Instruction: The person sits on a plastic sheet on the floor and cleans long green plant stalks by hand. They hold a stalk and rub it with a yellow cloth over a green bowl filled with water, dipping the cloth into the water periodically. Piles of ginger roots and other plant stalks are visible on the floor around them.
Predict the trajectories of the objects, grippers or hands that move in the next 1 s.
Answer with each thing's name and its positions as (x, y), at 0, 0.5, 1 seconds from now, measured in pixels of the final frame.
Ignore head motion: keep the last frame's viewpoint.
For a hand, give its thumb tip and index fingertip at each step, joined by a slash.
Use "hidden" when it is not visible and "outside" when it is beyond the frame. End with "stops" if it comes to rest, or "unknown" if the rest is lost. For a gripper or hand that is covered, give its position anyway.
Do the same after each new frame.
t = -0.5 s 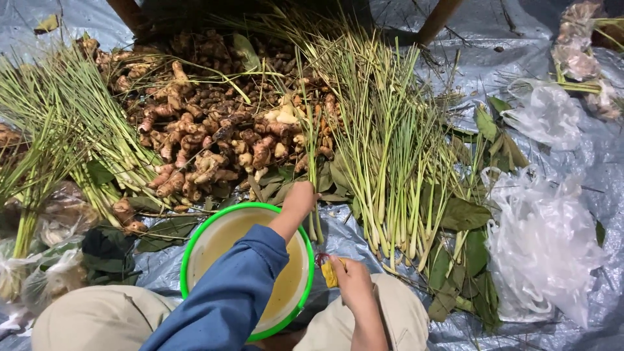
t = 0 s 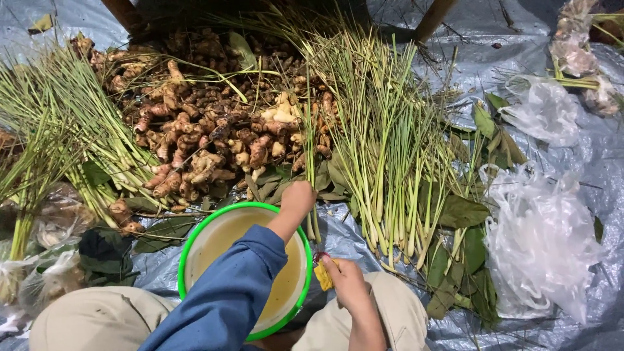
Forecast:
yellow cloth: (323, 276) (317, 303) (320, 301)
left hand: (312, 194)/(305, 195) (344, 224)/(344, 222) (355, 232)/(360, 222)
right hand: (327, 260)/(331, 281) (314, 289)/(312, 305) (321, 284)/(322, 304)

